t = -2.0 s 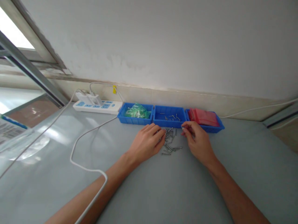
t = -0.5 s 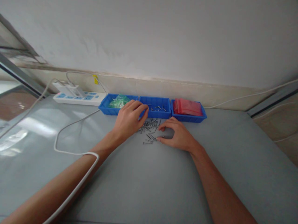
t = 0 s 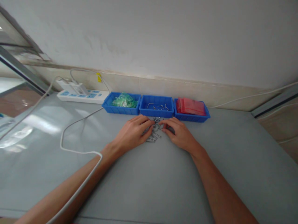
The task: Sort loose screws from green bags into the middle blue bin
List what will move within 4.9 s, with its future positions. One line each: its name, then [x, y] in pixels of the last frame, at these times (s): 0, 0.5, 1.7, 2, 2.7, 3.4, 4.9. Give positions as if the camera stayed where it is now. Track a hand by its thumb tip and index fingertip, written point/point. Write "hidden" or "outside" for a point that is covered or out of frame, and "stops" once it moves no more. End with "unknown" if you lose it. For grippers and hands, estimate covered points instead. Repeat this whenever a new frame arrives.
silver screw: [160, 127] [165, 122] [148, 104] [150, 104] hidden hidden hidden
silver screw: hidden hidden hidden hidden [167, 120] [161, 124] hidden
left hand: [152, 127]/[155, 125] [153, 126]/[156, 123] [146, 107]/[146, 108] [148, 111]/[149, 105] [156, 123]/[158, 119] [160, 130]/[159, 128] [157, 124]/[159, 120]
right hand: [162, 129]/[157, 126] [165, 123]/[162, 116] [165, 131]/[163, 127] [165, 129]/[159, 122] [168, 121]/[166, 111] [162, 124]/[168, 110] [168, 125]/[163, 122]

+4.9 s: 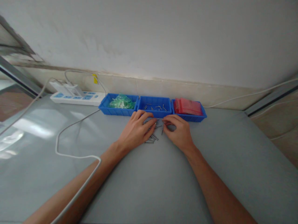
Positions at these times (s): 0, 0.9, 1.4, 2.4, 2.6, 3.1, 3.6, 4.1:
silver screw: [162, 122] [150, 110] hidden hidden hidden hidden hidden hidden
silver screw: hidden hidden hidden [165, 127] [165, 125] [160, 121] [159, 123] [146, 108]
left hand: [155, 125]/[157, 121] [148, 114]/[148, 113] [144, 111]/[144, 109] [152, 123]/[153, 122] [153, 124]/[155, 121] [158, 130]/[159, 127] [157, 128]/[158, 126] [145, 110]/[146, 108]
right hand: [166, 125]/[161, 122] [162, 125]/[161, 121] [160, 129]/[154, 130] [167, 128]/[161, 121] [166, 124]/[165, 115] [161, 122]/[164, 116] [160, 124]/[162, 116] [158, 130]/[155, 128]

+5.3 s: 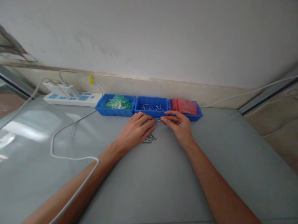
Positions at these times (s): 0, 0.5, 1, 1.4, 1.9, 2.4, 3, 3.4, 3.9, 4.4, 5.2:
silver screw: [158, 120] [157, 122] [144, 108] hidden hidden hidden hidden hidden hidden hidden hidden
silver screw: hidden hidden hidden hidden [158, 123] [159, 122] [158, 118] [157, 120] [145, 108] hidden hidden
left hand: [156, 128]/[157, 123] [156, 128]/[156, 125] [143, 112]/[143, 110] [144, 117]/[146, 113] [150, 125]/[150, 123] [151, 124]/[151, 122] [154, 126]/[156, 118] [153, 125]/[155, 124] [144, 111]/[144, 110] [153, 123]/[155, 119] [156, 125]/[155, 121]
right hand: [162, 118]/[165, 114] [158, 122]/[161, 116] [158, 126]/[154, 123] [158, 126]/[154, 122] [160, 125]/[157, 125] [163, 123]/[160, 125] [160, 121]/[161, 120] [159, 123]/[159, 120] [160, 126]/[154, 124] [163, 122]/[159, 120] [161, 122]/[165, 109]

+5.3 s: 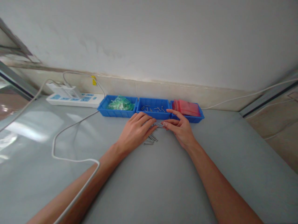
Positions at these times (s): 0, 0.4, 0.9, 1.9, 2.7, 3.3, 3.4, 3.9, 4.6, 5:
silver screw: [160, 123] [156, 119] [147, 111] hidden hidden hidden hidden hidden hidden hidden
silver screw: [160, 128] [160, 128] [160, 128] [161, 126] [145, 107] hidden hidden hidden hidden hidden
silver screw: hidden hidden hidden hidden hidden [164, 121] [163, 119] [158, 122] hidden hidden
left hand: [157, 127]/[156, 123] [152, 121]/[153, 120] [146, 114]/[148, 112] [157, 129]/[158, 128] [143, 111]/[144, 110] [151, 122]/[153, 119] [152, 125]/[155, 121] [151, 125]/[153, 122] [150, 125]/[152, 125] [152, 126]/[154, 125]
right hand: [163, 124]/[166, 112] [164, 122]/[166, 114] [167, 128]/[164, 121] [166, 128]/[160, 121] [160, 129]/[158, 125] [166, 124]/[161, 119] [166, 121]/[164, 117] [163, 126]/[160, 123] [157, 129]/[153, 127] [164, 124]/[157, 120]

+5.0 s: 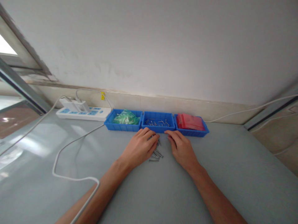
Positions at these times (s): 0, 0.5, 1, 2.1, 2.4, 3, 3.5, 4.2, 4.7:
pile of loose screws: [157, 151] [157, 151] [157, 151] [158, 140] [159, 139] [162, 141] stops
silver screw: [167, 136] [163, 139] [154, 126] hidden hidden hidden hidden hidden hidden
silver screw: hidden hidden hidden hidden hidden hidden hidden [178, 149] [172, 135]
left hand: [158, 141]/[159, 139] [162, 143]/[162, 142] [152, 130]/[152, 129] [153, 139]/[156, 140] [150, 135]/[153, 132] [158, 142]/[163, 134] [160, 144]/[159, 144] [157, 139]/[157, 139] [155, 141]/[158, 135]
right hand: [169, 138]/[163, 133] [164, 139]/[165, 130] [168, 136]/[167, 132] [161, 145]/[158, 140] [167, 141]/[163, 138] [165, 141]/[170, 134] [165, 140]/[169, 134] [183, 153]/[175, 150] [169, 140]/[171, 133]

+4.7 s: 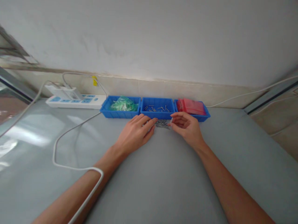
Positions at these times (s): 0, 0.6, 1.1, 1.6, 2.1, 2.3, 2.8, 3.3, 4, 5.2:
silver screw: [171, 120] [163, 124] [161, 121] [153, 112] hidden hidden hidden hidden hidden hidden
silver screw: hidden hidden hidden [166, 126] [167, 121] [167, 121] [165, 123] [154, 113] hidden hidden
left hand: [154, 127]/[157, 121] [158, 128]/[160, 125] [156, 123]/[156, 123] [150, 118]/[153, 115] [154, 125]/[159, 117] [156, 126]/[161, 117] [161, 129]/[162, 126] [152, 117]/[151, 117] [153, 121]/[156, 118] [161, 129]/[160, 128]
right hand: [169, 125]/[170, 118] [166, 126]/[164, 124] [166, 126]/[164, 121] [168, 128]/[163, 127] [168, 123]/[168, 122] [168, 123]/[167, 121] [167, 124]/[166, 123] [166, 126]/[165, 123] [169, 125]/[165, 125] [166, 123]/[167, 120]

